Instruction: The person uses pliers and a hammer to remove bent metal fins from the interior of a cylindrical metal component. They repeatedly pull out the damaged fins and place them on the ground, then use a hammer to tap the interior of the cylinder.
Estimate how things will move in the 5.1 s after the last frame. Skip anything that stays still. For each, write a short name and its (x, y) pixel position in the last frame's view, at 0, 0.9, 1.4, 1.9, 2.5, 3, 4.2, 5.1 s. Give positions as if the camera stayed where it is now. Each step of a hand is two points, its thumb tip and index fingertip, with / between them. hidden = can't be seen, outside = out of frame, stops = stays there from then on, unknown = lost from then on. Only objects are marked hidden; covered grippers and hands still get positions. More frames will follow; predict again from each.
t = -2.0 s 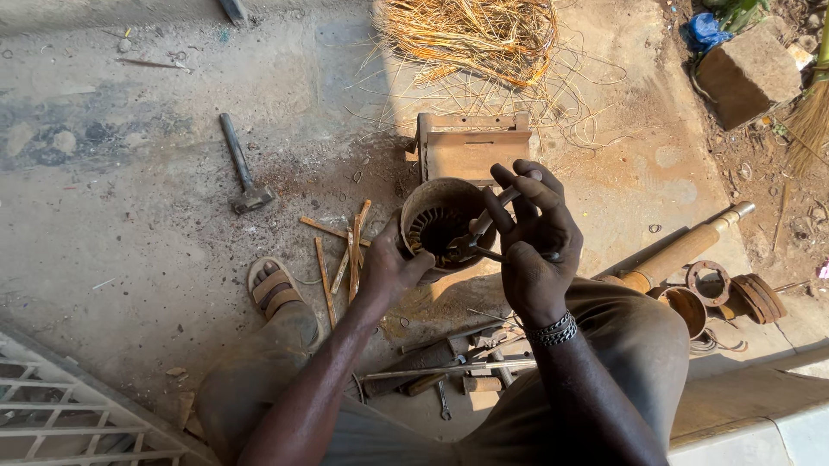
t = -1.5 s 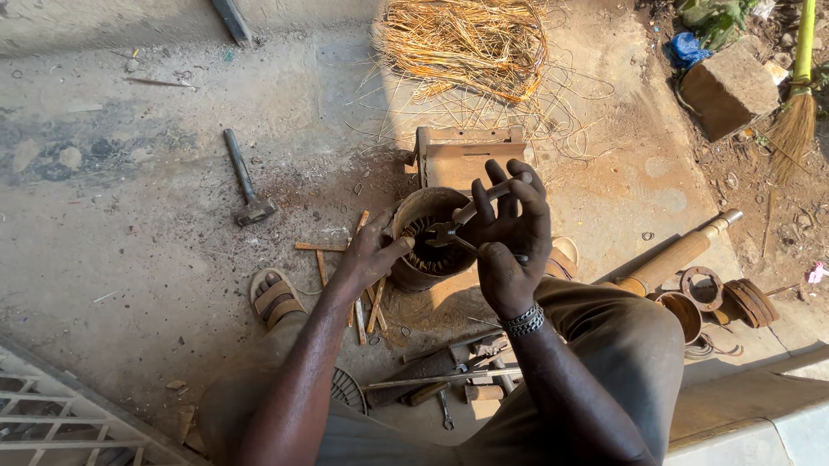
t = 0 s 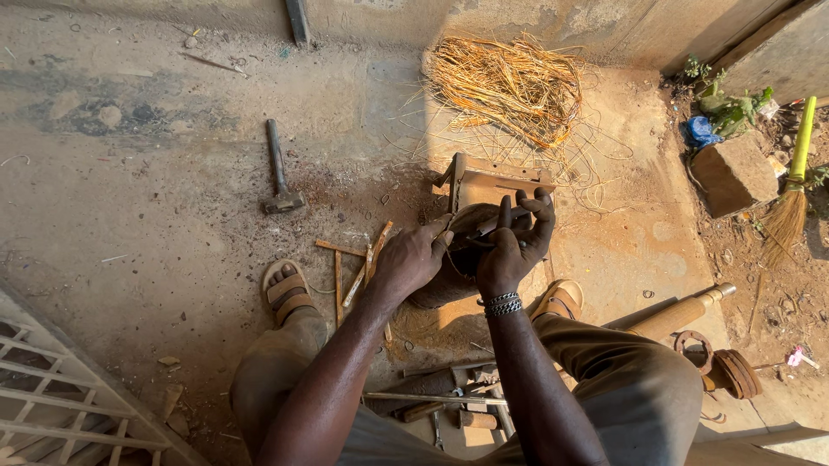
metal pliers: (487, 230) (497, 217) (483, 225) (482, 237) (604, 226) (631, 243) (474, 224) (487, 224)
left hand: (450, 237)/(440, 227) (446, 241)/(439, 230) (449, 237)/(438, 231) (446, 244)/(444, 222) (454, 236)/(456, 205) (479, 219)/(483, 210) (377, 224)/(326, 185) (392, 240)/(352, 190)
right hand: (502, 235)/(525, 205) (539, 200)/(557, 200) (497, 235)/(506, 205) (496, 234)/(507, 210) (686, 224)/(733, 180) (737, 258)/outside (482, 218)/(488, 190) (510, 210)/(526, 187)

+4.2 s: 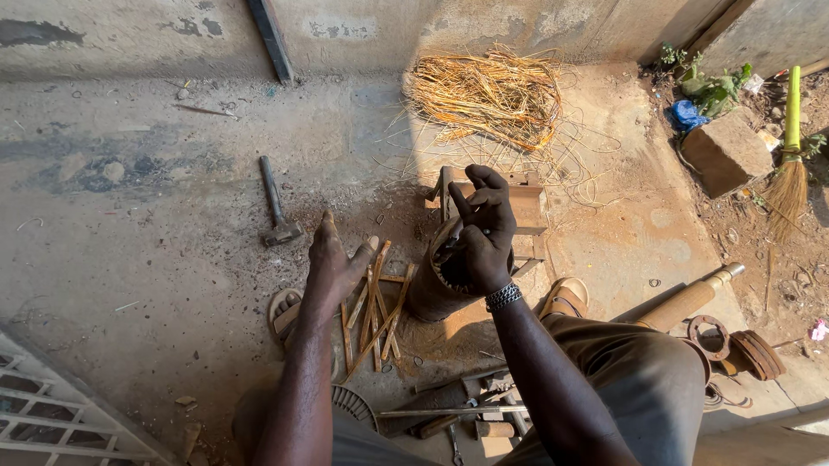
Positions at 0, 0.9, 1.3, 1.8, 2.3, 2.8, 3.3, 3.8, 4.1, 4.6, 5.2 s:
metal pliers: (461, 238) (475, 236) (466, 234) (559, 235) (575, 283) (565, 332) (531, 328) (533, 331) (532, 337) (531, 335) (536, 328)
bunch of frayed orange strips: hidden hidden hidden (465, 245) (410, 223) (466, 295) (463, 289) (347, 194) (302, 237) (387, 327) (387, 327)
left hand: (373, 247)/(321, 215) (389, 261)/(345, 217) (418, 291)/(402, 248) (463, 252)/(454, 244) (428, 231)/(429, 229) (437, 243)/(451, 228) (443, 236)/(443, 228) (275, 174)/(284, 166) (300, 235)/(300, 237) (408, 270)/(381, 252) (422, 280)/(420, 258)
right hand: (469, 231)/(469, 204) (495, 220)/(508, 196) (527, 230)/(503, 230) (642, 221)/(707, 215) (663, 287)/(696, 260) (616, 331)/(627, 309) (550, 315)/(556, 301) (538, 311)/(551, 301) (538, 314)/(552, 306) (536, 309)/(551, 303) (550, 309)/(561, 302)

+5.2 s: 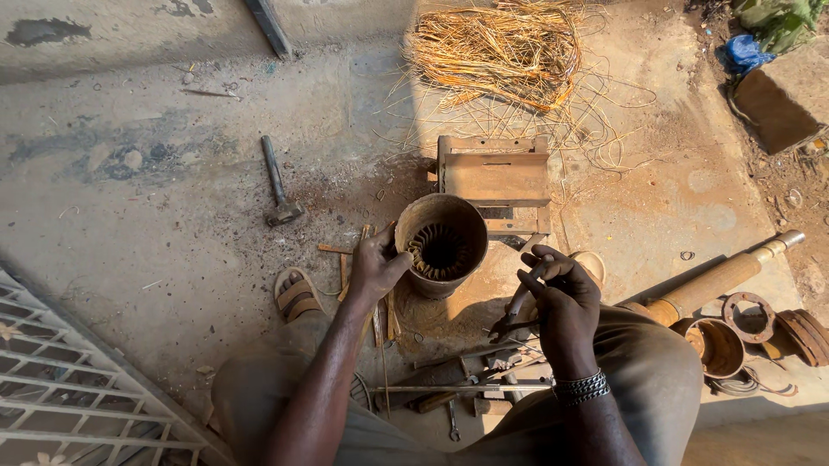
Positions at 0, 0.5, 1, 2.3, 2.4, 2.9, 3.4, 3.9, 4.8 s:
metal pliers: (518, 306) (520, 299) (499, 316) (435, 212) (437, 213) (440, 228) (550, 120) (423, 222) (427, 226)
left hand: (406, 255)/(407, 232) (431, 274)/(418, 249) (482, 312)/(478, 325) (401, 249)/(394, 249) (405, 253)/(398, 248) (414, 275)/(402, 243) (411, 252)/(390, 222) (383, 259)/(374, 231) (388, 260)/(376, 231)
right hand: (536, 285)/(545, 278) (570, 302)/(584, 295) (539, 309)/(531, 304) (438, 237)/(434, 208) (444, 235)/(441, 211) (449, 217)/(466, 214) (592, 142)/(661, 104) (434, 231)/(433, 157) (438, 241)/(438, 180)

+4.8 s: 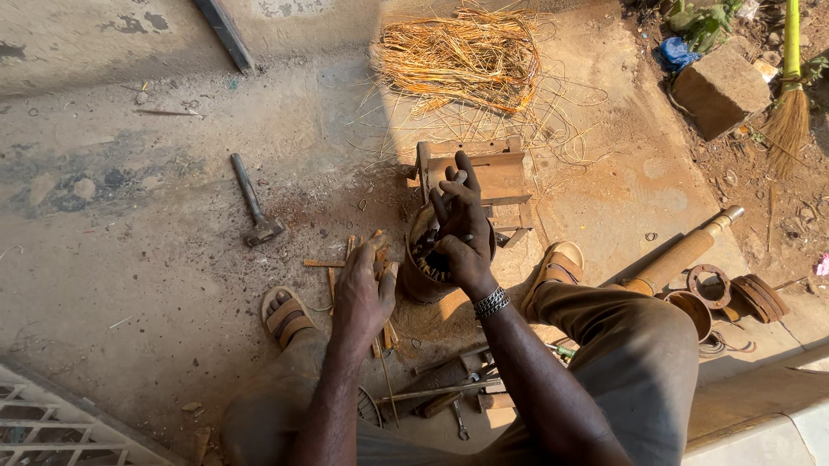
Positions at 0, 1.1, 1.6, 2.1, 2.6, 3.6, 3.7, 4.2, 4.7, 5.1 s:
metal pliers: (435, 230) (443, 239) (453, 237) (468, 242) (479, 226) (557, 255) (561, 253) (557, 263) (558, 267) (567, 221)
rusty slotted metal cylinder: (439, 252) (439, 252) (435, 255) (442, 253) (446, 256) (446, 256) (446, 256) (442, 263) (447, 262) (462, 260)
flat orange strip: hidden hidden hidden hidden (431, 248) (282, 269) (301, 281) hidden hidden hidden
left hand: (392, 269)/(376, 240) (377, 272)/(374, 240) (378, 272)/(377, 245) (398, 255)/(391, 243) (442, 243)/(440, 236) (262, 235)/(268, 246) (293, 248)/(274, 252) (417, 291)/(381, 260) (410, 279)/(382, 233) (423, 268)/(418, 225)
right hand: (446, 244)/(444, 183) (446, 232)/(462, 219) (459, 235)/(475, 225) (501, 236)/(532, 208) (541, 207)/(565, 186) (588, 241)/(597, 215) (584, 242)/(591, 213) (584, 241)/(587, 218) (582, 238)/(580, 218) (596, 248)/(641, 197)

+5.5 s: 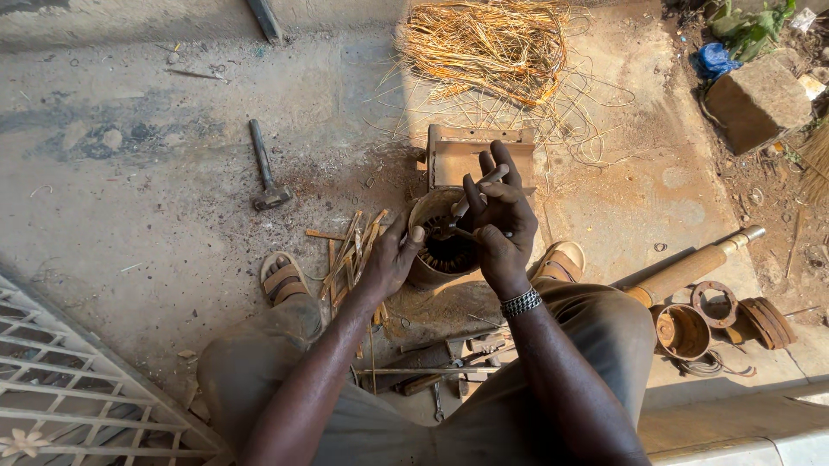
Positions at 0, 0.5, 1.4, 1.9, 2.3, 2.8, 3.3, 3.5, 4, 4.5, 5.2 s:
metal pliers: (462, 216) (444, 215) (443, 217) (440, 218) (446, 217) (509, 220) (619, 245) (525, 228) (439, 220) (434, 223) (573, 218)
wide folded orange strip: hidden hidden hidden hidden hidden (426, 219) (407, 214) (261, 163) hidden hidden hidden
left hand: (418, 234)/(409, 209) (414, 223)/(410, 210) (415, 226)/(413, 208) (414, 225)/(412, 205) (415, 224)/(412, 205) (430, 232)/(425, 222) (399, 179)/(406, 172) (289, 153)/(291, 150) (321, 240)/(290, 204) (365, 243)/(349, 202) (413, 200)/(424, 189)
right hand: (482, 221)/(484, 188) (467, 221)/(457, 192) (468, 230)/(459, 199) (467, 219)/(459, 204) (467, 196)/(471, 209) (624, 255)/(636, 282) (699, 269)/(787, 310) (578, 228)/(612, 230) (451, 210)/(459, 220) (455, 190)/(459, 224) (635, 245)/(698, 271)

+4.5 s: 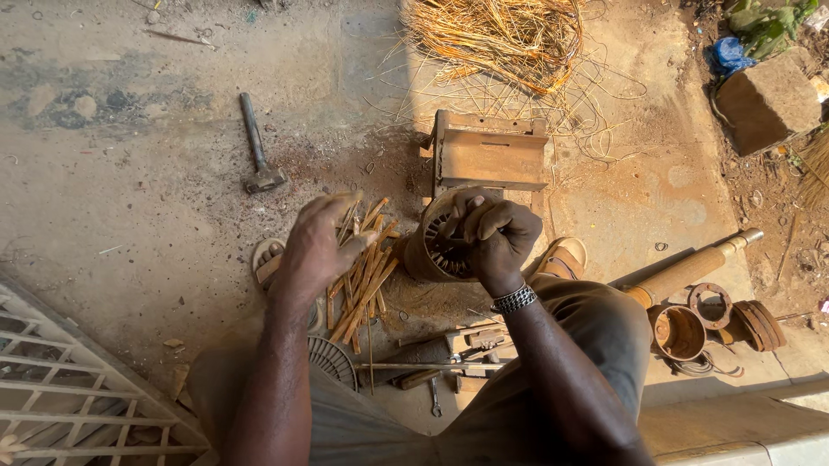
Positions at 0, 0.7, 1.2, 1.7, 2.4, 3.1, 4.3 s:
metal pliers: (459, 233) (632, 247) (512, 234) (469, 234) (599, 285) (584, 244) (579, 236)
pair of long orange strips: hidden (435, 226) (265, 188) (214, 191) hidden hidden hidden
long mottled orange strip: hidden hidden hidden hidden (471, 259) (296, 184) hidden
left hand: (373, 242)/(356, 196) (431, 202)/(444, 191) (207, 159)/(215, 148) (182, 168)/(175, 160) (450, 256)/(471, 252) (259, 154)/(273, 149) (303, 167)/(305, 177)
right hand: (485, 198)/(485, 234) (702, 284)/(787, 325) (551, 226)/(572, 234) (477, 228)/(488, 240) (741, 354)/(726, 374) (642, 235)/(681, 235) (651, 219)/(688, 223)

